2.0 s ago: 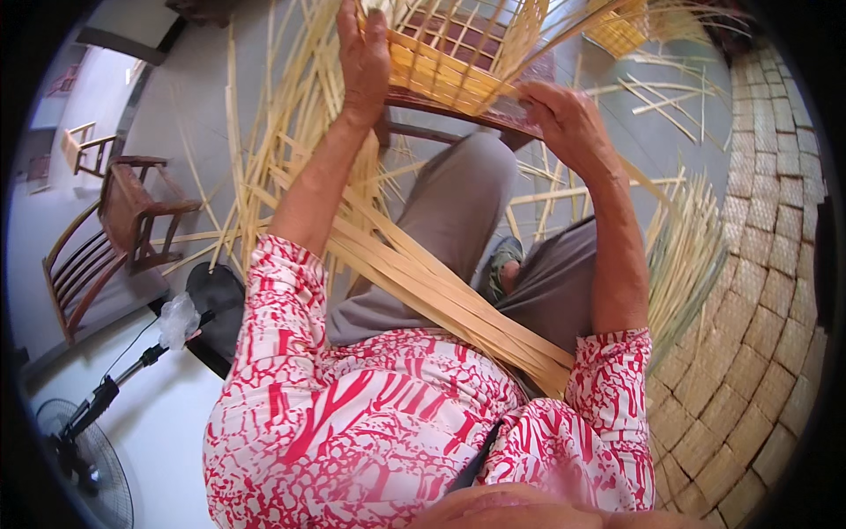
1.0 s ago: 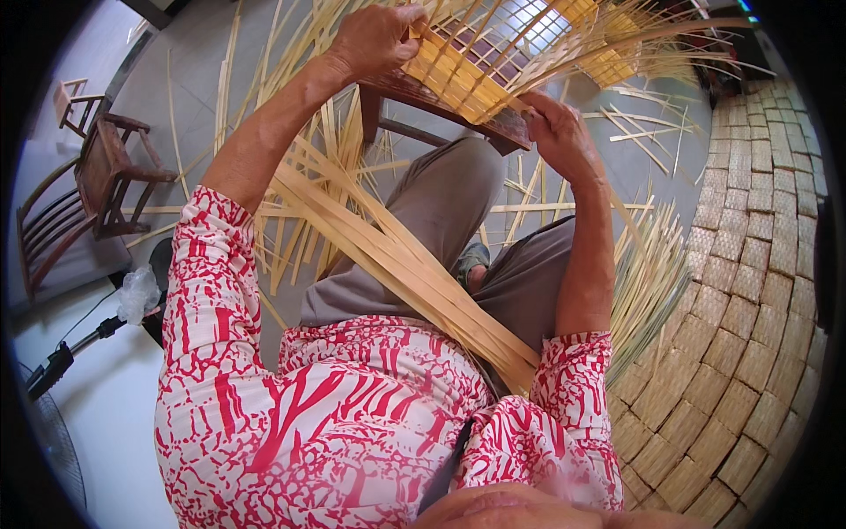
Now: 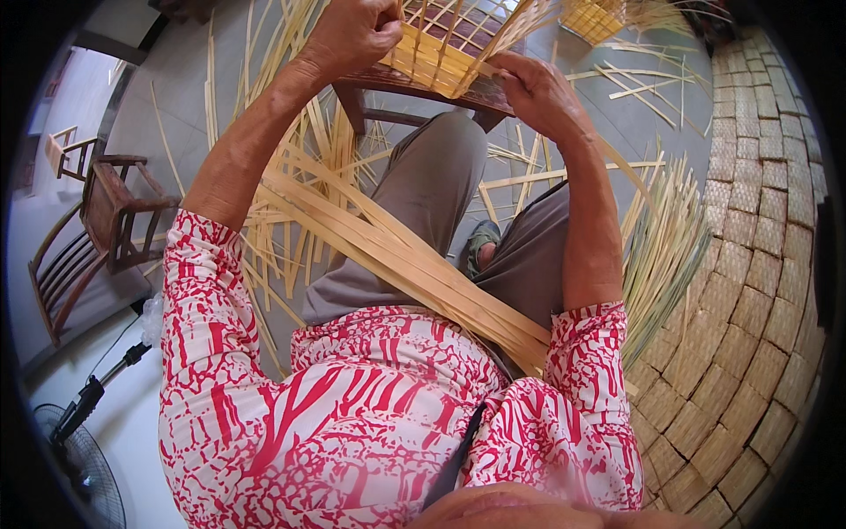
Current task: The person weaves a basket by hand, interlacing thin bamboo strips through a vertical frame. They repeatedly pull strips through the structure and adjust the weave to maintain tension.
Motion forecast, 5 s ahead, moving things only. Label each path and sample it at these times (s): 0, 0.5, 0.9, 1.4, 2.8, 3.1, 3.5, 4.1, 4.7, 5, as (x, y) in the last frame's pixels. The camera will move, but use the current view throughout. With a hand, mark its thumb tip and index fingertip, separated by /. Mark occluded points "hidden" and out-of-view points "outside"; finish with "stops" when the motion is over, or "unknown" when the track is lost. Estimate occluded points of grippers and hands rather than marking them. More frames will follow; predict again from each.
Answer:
yellow woven bamboo basket: (447, 37) (453, 37) (456, 31) (456, 26) (403, 63) (404, 18) outside outside outside outside
thin bamboo weaving strip: (611, 152) (616, 148) (617, 111) (606, 106) (429, 94) (414, 70) (546, 51) (555, 129) (513, 187) (564, 189)
left hand: (397, 19)/(396, 18) (437, 51)/(446, 25) (472, 59)/(488, 46) (466, 66)/(474, 59) (401, 100)/(422, 73) (390, 73)/(392, 57) (383, 68)/(377, 63) (400, 67)/(388, 61) (412, 62)/(404, 54) (415, 56)/(405, 51)
right hand: (507, 74)/(495, 58) (513, 71)/(501, 59) (510, 68)/(488, 50) (494, 72)/(496, 60) (428, 90)/(455, 76) (418, 62)/(444, 55) (451, 69)/(444, 67) (461, 24)/(434, 17) (480, 33)/(472, 26) (472, 23)/(474, 25)

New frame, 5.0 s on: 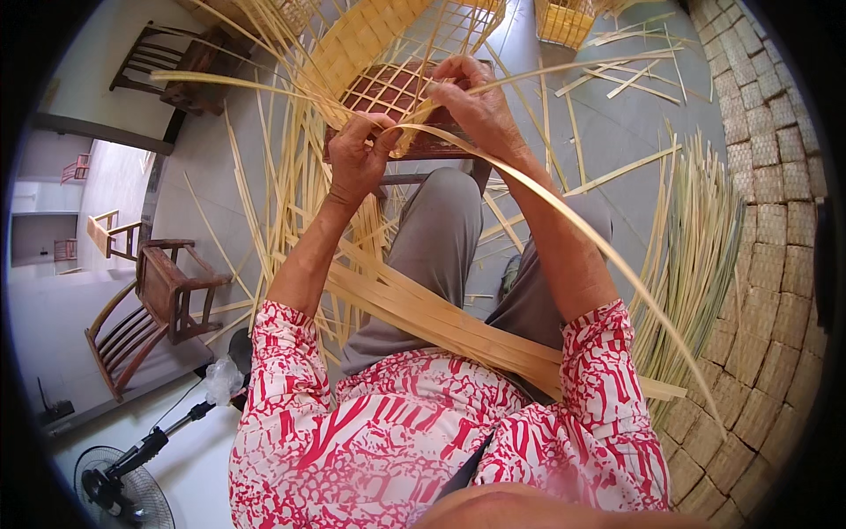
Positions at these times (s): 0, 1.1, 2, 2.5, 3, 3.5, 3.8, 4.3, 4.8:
yellow woven bamboo basket: (399, 66) (407, 70) (397, 97) (399, 89) (419, 58) (427, 55) (419, 41) (422, 45) (418, 52)
thin bamboo weaving strip: (562, 209) (490, 64) (546, 79) (545, 78) (555, 82) (578, 100) (526, 142) (536, 247) (492, 122)
left hand: (402, 127)/(393, 125) (363, 138)/(358, 138) (351, 145)/(345, 128) (335, 170)/(329, 169) (417, 107)/(425, 89) (411, 94)/(405, 91) (419, 94)/(412, 89) (423, 97)/(419, 93) (416, 82)/(414, 75)
right hand: (437, 84)/(442, 83) (447, 94)/(440, 81) (512, 69)/(503, 69) (492, 71)/(482, 71) (489, 76)/(483, 77) (476, 71)/(463, 72) (439, 81)/(421, 56) (450, 72)/(443, 77) (450, 94)/(438, 84)

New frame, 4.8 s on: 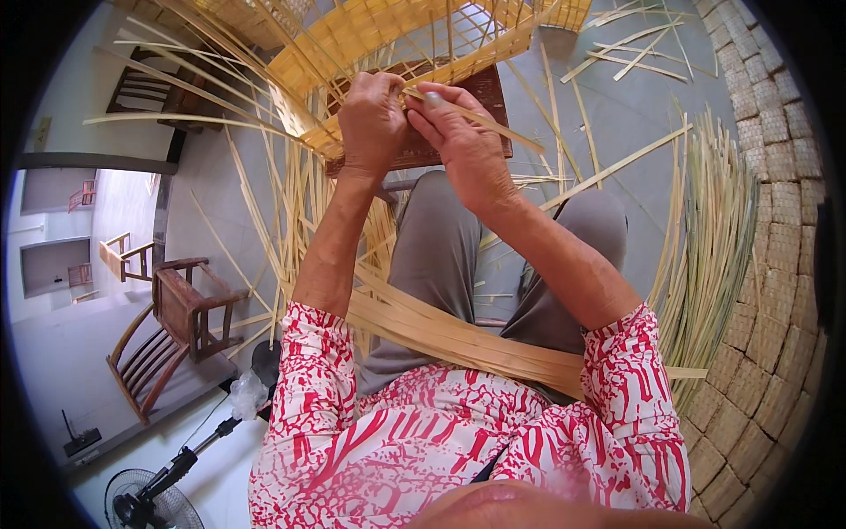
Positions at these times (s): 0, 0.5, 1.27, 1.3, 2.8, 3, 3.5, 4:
yellow woven bamboo basket: (397, 56) (423, 62) (428, 74) (431, 73) (416, 78) (416, 68) (403, 59) (411, 64)
thin bamboo weaving strip: (482, 122) (553, 70) (549, 91) (551, 91) (556, 98) (573, 108) (558, 192) (567, 185)
left hand: (399, 88)/(396, 80) (389, 98)/(381, 100) (381, 114)/(373, 106) (379, 116)/(372, 105) (429, 120)/(433, 101) (438, 105)/(443, 90) (445, 102)/(442, 94) (442, 90)/(437, 85)
right hand: (434, 96)/(421, 88) (506, 72)/(495, 81) (501, 85)/(492, 89) (501, 85)/(491, 89) (503, 84)/(496, 89) (512, 96)/(510, 88) (456, 87)/(444, 59) (507, 87)/(488, 83)

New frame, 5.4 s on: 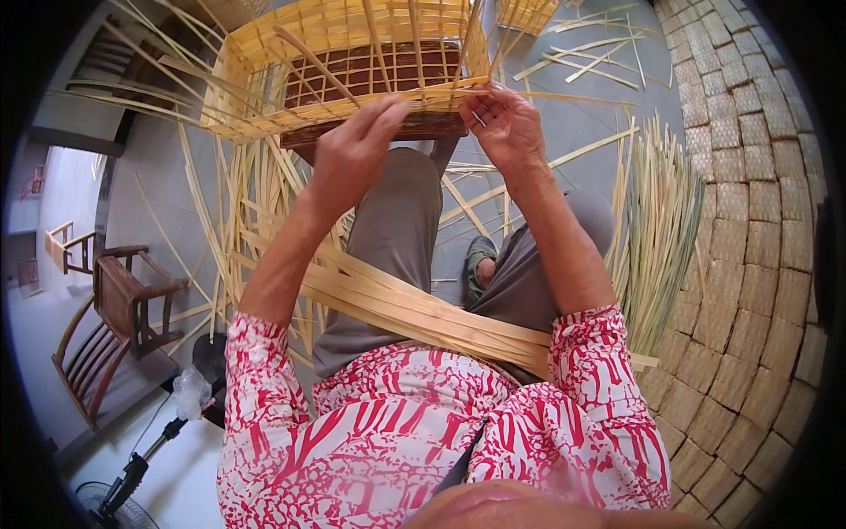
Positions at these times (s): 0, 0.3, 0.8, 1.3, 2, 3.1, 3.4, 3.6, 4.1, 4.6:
yellow woven bamboo basket: (350, 69) (346, 63) (348, 41) (349, 47) (345, 48) (344, 38) (345, 42) (345, 38) (358, 48) (362, 63)
thin bamboo weaving strip: (542, 95) (538, 107) (531, 172) (523, 49) (544, 73) (538, 116) (547, 46) (544, 64) (547, 135) (526, 64)
left hand: (393, 122)/(402, 106) (417, 94)/(418, 84) (425, 85)/(423, 75) (418, 67)/(414, 61) (440, 88)/(446, 70) (465, 66)/(459, 62) (459, 50)/(457, 46) (460, 64)/(459, 59) (405, 96)/(402, 89) (401, 117)/(408, 112)
right hand: (491, 91)/(485, 82) (511, 96)/(510, 88) (436, 64)/(432, 36) (490, 62)/(469, 62) (527, 87)/(527, 71) (517, 42)/(501, 49) (504, 61)/(496, 56) (486, 53)/(489, 42) (432, 97)/(437, 93) (424, 108)/(449, 91)

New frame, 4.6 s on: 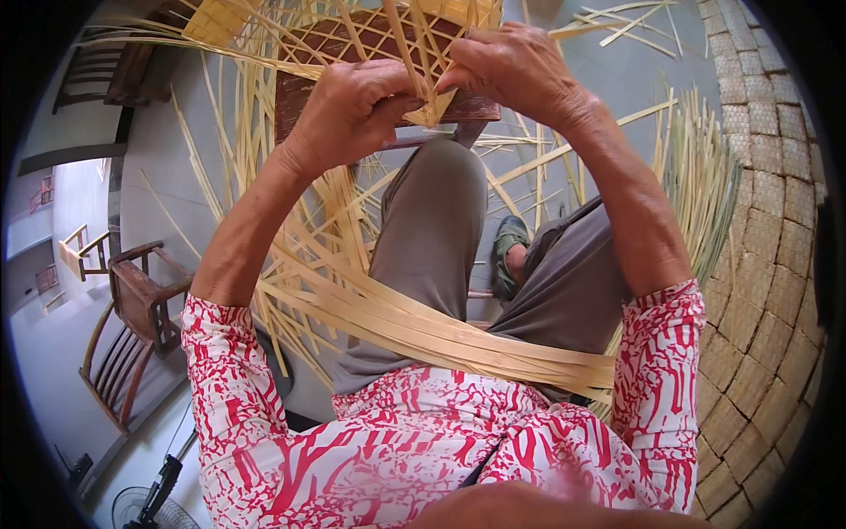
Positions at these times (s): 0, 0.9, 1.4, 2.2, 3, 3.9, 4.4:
yellow woven bamboo basket: (357, 37) (355, 43) (345, 37) (328, 16) (329, 12) (339, 1) outside
thin bamboo weaving strip: (562, 32) (425, 109) (526, 22) (466, 19) (493, 161) (522, 90) outside
left hand: (411, 99)/(419, 92) (388, 115)/(394, 79) (356, 86)/(359, 89) (357, 92)/(352, 94) (373, 80)/(366, 77) (379, 82)/(374, 76) (377, 50)/(369, 53)
right hand: (438, 87)/(468, 64) (431, 86)/(440, 73) (415, 72)/(432, 62) (428, 56)/(415, 47) (402, 20)/(401, 44) outside outside

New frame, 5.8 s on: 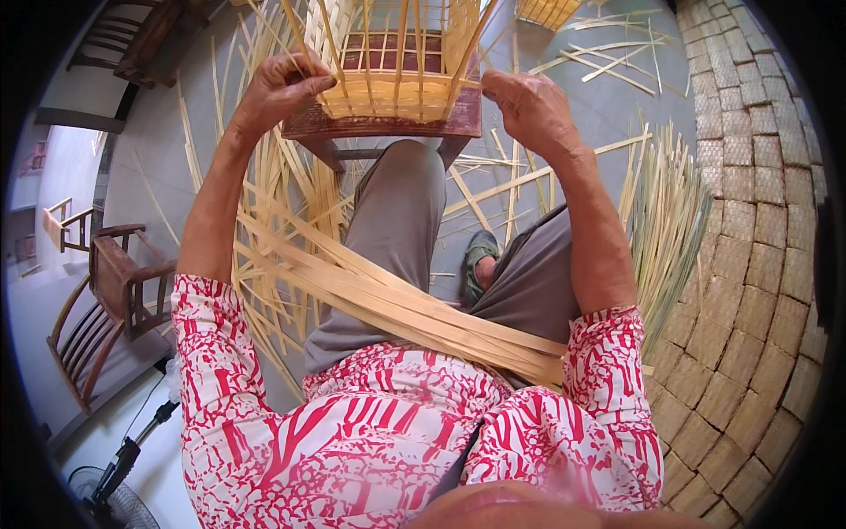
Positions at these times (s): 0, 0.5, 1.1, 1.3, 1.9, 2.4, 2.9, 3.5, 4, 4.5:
yellow woven bamboo basket: (399, 60) (391, 81) (386, 62) (398, 58) (393, 68) (402, 71) (406, 72) (394, 80) (401, 126) (403, 141)
thin bamboo weaving strip: (469, 83) (464, 88) (457, 82) (446, 83) (438, 81) (437, 86) (434, 84) (420, 103) hidden hidden
left hand: (326, 81)/(328, 79) (323, 79)/(326, 75) (310, 93)/(311, 83) (386, 76)/(377, 60) (372, 54)/(360, 58) (398, 47)/(391, 40) (401, 50)/(391, 36) (396, 106)/(404, 98) (380, 130)/(395, 116) (393, 129)/(384, 85)
right hand: (494, 89)/(489, 91) (480, 92)/(475, 85) (467, 88)/(464, 86) (464, 87)/(463, 83) (450, 85)/(443, 80) (445, 90)/(438, 84) (451, 84)/(444, 76) (436, 104)/(443, 98) (422, 118)/(446, 97) (408, 122)/(427, 94)

